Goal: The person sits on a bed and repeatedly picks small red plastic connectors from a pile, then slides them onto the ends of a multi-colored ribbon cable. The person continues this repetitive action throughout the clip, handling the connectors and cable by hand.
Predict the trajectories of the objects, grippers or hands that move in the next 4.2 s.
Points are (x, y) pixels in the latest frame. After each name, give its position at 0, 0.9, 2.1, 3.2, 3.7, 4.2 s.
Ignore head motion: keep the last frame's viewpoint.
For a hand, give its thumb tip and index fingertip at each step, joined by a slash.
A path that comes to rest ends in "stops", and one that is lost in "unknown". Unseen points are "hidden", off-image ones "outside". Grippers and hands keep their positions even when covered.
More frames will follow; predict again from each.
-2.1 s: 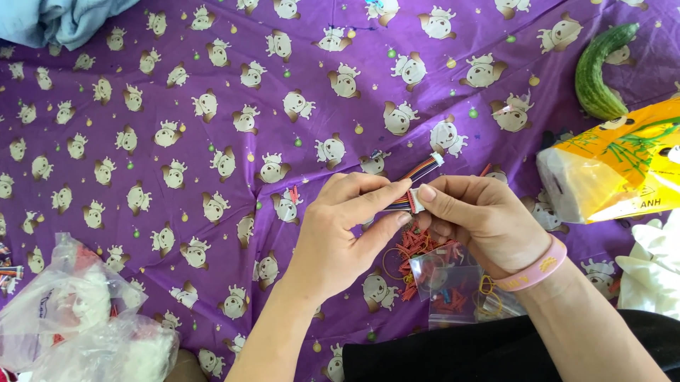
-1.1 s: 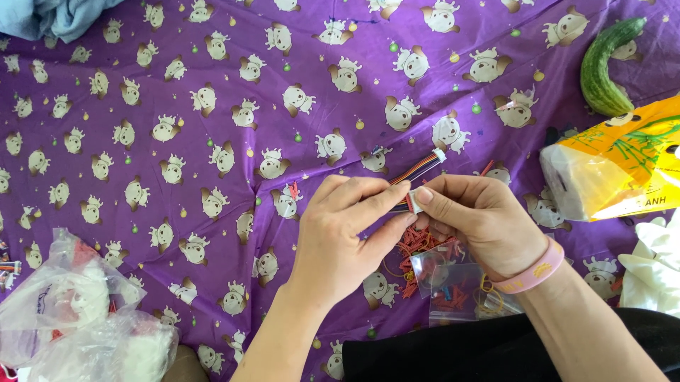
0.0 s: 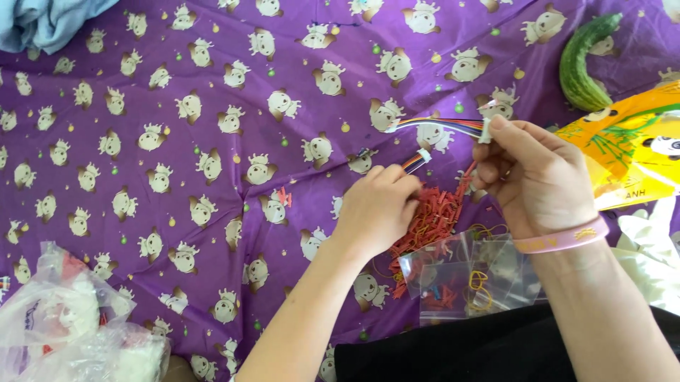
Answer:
multi-colored ribbon cable with white plugs: (440, 124) (442, 123) (375, 206) (365, 213) (401, 153) (452, 111)
small red plastic connector: hidden hidden (392, 201) (381, 210) hidden hidden
left hand: (411, 203)/(414, 196) (406, 184)/(403, 182) (390, 211)/(394, 187) (384, 222)/(380, 195) (302, 214)/(299, 194) (402, 195)/(401, 191)
right hand: (503, 124)/(491, 132) (505, 122)/(493, 131) (405, 188)/(399, 202) (392, 197)/(387, 211) (451, 157)/(441, 163) (513, 121)/(500, 130)

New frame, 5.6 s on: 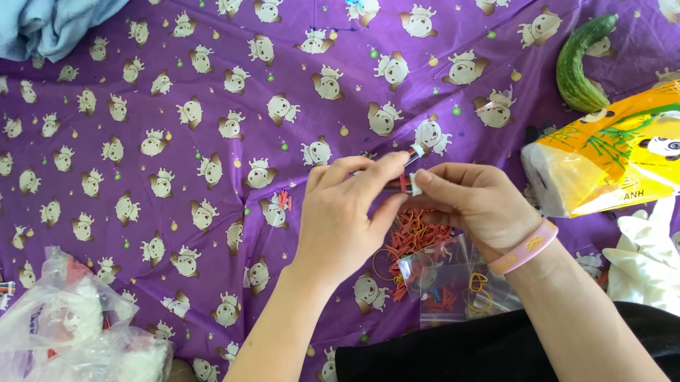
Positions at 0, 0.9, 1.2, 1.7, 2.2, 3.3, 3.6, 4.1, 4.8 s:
multi-colored ribbon cable with white plugs: (389, 186) (385, 191) (381, 197) (372, 213) (444, 113) (520, 74) (528, 75) (428, 185) (395, 191)
small red plastic connector: (403, 184) (404, 189) (398, 194) (390, 208) hidden hidden hidden hidden hidden
left hand: (398, 195)/(404, 153) (407, 218)/(396, 151) (394, 220)/(388, 177) (388, 224)/(384, 195) (357, 236)/(347, 212) (476, 178)/(472, 177) (477, 173)/(470, 175) (420, 180)/(433, 173) (390, 214)/(372, 187)
right hand: (424, 179)/(416, 185) (425, 184)/(409, 189) (415, 190)/(402, 191) (405, 204)/(393, 209) (502, 123)/(487, 127) (596, 93)/(576, 102) (606, 92)/(582, 99) (440, 170)/(435, 187) (438, 175)/(430, 184)

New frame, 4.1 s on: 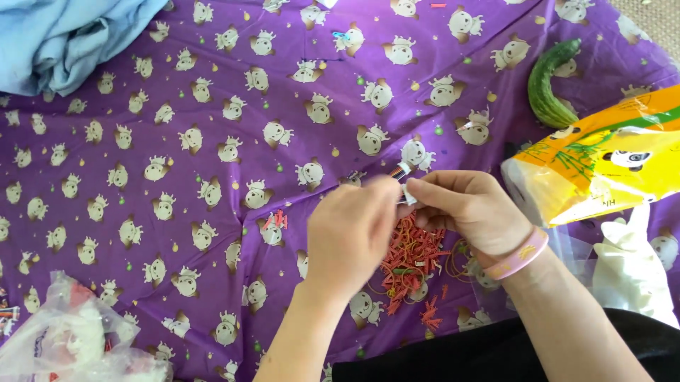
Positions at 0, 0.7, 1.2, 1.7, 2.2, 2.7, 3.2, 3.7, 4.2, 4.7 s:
multi-colored ribbon cable with white plugs: (402, 197) (374, 203) (401, 160) (448, 122) (441, 125) (403, 175) (387, 196) (404, 164) (421, 140) (419, 139)
small red plastic connector: hidden (373, 208) (201, 275) stops
small red plastic connector: hidden hidden hidden hidden hidden hidden (200, 259) (198, 266) (197, 273) (197, 273)
left hand: (389, 192)/(400, 186) (366, 224)/(347, 200) (181, 281)/(170, 255) (423, 209)/(422, 207) (408, 214)/(411, 215) (393, 239)/(410, 213) (209, 269)/(203, 258) (191, 266)/(189, 252) (400, 223)/(397, 221) (396, 213)/(396, 214)
right hand: (411, 183)/(408, 198) (412, 188)/(405, 196) (448, 154)/(438, 158) (504, 128)/(494, 136) (497, 129)/(485, 134) (441, 163)/(433, 171) (421, 181)/(414, 188) (442, 157)/(437, 163) (467, 139)/(456, 145) (465, 137)/(455, 144)

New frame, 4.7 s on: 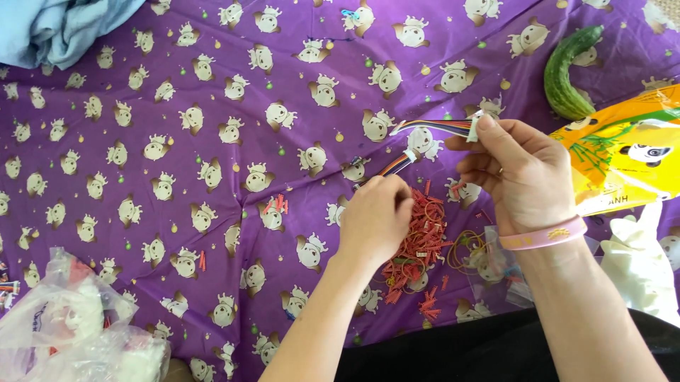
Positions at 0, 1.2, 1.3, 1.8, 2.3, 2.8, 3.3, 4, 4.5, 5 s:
multi-colored ribbon cable with white plugs: (436, 125) (389, 183) (390, 189) (387, 191) (382, 196) (397, 173) (436, 121) (409, 159) (388, 192) (388, 191)
small red plastic connector: hidden (399, 199) (389, 190) (399, 187) (396, 192) (299, 140) (290, 153) stops
left hand: (407, 204)/(406, 206) (394, 213)/(407, 186) (389, 204)/(395, 179) (403, 199)/(404, 169) (397, 208)/(398, 176) (302, 154)/(303, 137) (405, 194)/(408, 192) (410, 193)/(412, 174) (401, 198)/(403, 173) (401, 200)/(403, 170)
right hand: (487, 125)/(475, 131) (420, 168)/(416, 180) (418, 176)/(412, 185) (411, 177)/(401, 188) (409, 183)/(404, 194) (446, 162)/(436, 171) (493, 131)/(482, 137) (450, 152)/(444, 164) (420, 179)/(412, 190) (415, 177)/(406, 190)

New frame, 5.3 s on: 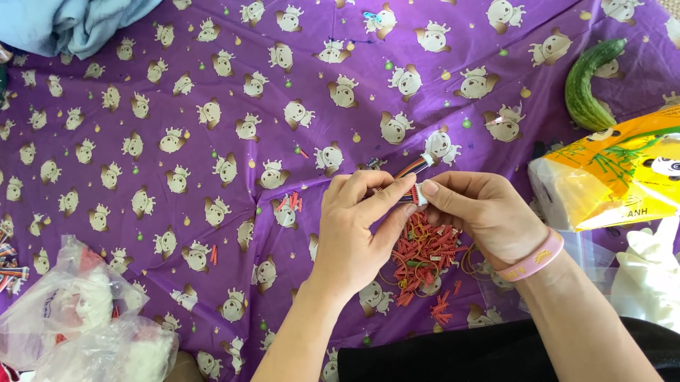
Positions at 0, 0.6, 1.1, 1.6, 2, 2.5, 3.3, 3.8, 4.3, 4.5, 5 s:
multi-colored ribbon cable with white plugs: (399, 197) (398, 198) (394, 197) (391, 200) (375, 229) (438, 138) (444, 134) (445, 131) (443, 137) (442, 146) (421, 187)
small red plastic connector: (414, 195) (414, 195) (412, 194) (408, 197) (395, 220) (292, 204) hidden hidden hidden hidden hidden
left hand: (414, 204)/(418, 176) (416, 207)/(418, 173) (412, 209)/(408, 180) (410, 208)/(407, 181) (394, 233)/(392, 213) (303, 215)/(298, 197) (437, 212)/(430, 214) (443, 209)/(438, 204) (433, 221)/(435, 214) (430, 225)/(435, 217) (414, 189)/(428, 183)
right hand: (428, 186)/(418, 198) (426, 181)/(415, 195) (425, 181)/(414, 196) (423, 185)/(410, 197) (412, 214)/(403, 221) (489, 148)/(479, 154) (500, 141)/(486, 146) (502, 140)/(486, 145) (497, 140)/(483, 147) (489, 141)/(478, 153) (439, 174)/(435, 189)

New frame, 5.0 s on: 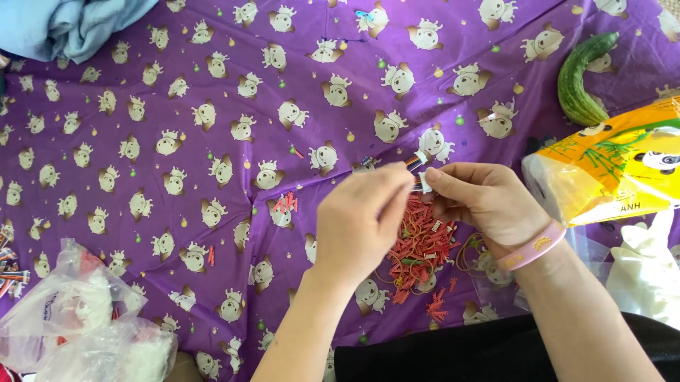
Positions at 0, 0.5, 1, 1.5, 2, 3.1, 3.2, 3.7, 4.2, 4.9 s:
multi-colored ribbon cable with white plugs: (412, 186) (398, 191) (396, 192) (390, 198) (374, 224) (425, 143) (425, 142) (424, 142) (423, 144) (428, 139)
small red plastic connector: hidden (408, 189) (417, 188) (408, 192) (396, 212) hidden hidden hidden hidden hidden
left hand: (403, 187)/(417, 181) (404, 196)/(413, 175) (417, 215)/(402, 144) (405, 208)/(401, 178) (394, 227)/(391, 205) (393, 214)/(393, 210) (391, 218)/(392, 214) (396, 217)/(393, 215) (377, 244)/(378, 230) (376, 237)/(394, 215)
right hand: (430, 172)/(427, 188) (424, 184)/(418, 192) (438, 181)/(421, 185) (427, 185)/(414, 190) (414, 203)/(403, 206) (482, 144)/(468, 151) (481, 143)/(469, 151) (480, 143)/(466, 150) (478, 143)/(466, 149) (484, 143)/(472, 149)

